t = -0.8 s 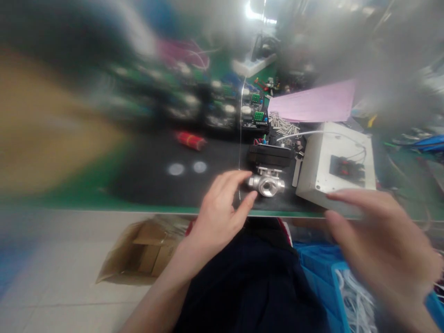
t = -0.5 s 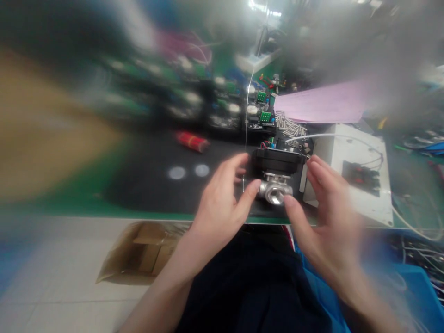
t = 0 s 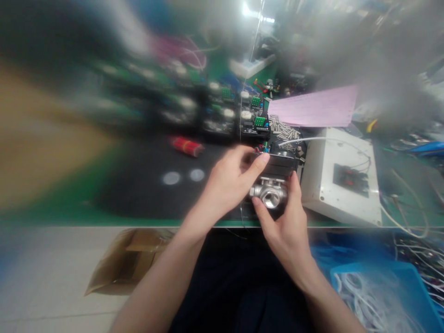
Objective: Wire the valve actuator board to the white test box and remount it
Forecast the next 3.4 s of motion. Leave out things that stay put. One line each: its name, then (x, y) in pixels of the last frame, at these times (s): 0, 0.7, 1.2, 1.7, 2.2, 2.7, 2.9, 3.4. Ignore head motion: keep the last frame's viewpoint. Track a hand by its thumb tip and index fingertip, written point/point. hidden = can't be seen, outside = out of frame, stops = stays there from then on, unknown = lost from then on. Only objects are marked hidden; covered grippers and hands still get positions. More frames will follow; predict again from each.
left hand: (268, 158)/(261, 156) (276, 174)/(263, 152) (276, 158)/(261, 156) (276, 157)/(259, 153) (275, 161)/(257, 155) (273, 163)/(259, 155) (266, 165)/(254, 152) (264, 183)/(249, 155)
right hand: (257, 201)/(292, 171) (256, 211)/(296, 180) (258, 204)/(289, 174) (260, 205)/(291, 173) (258, 204)/(290, 173) (258, 204)/(290, 175) (260, 204)/(288, 177) (262, 204)/(279, 181)

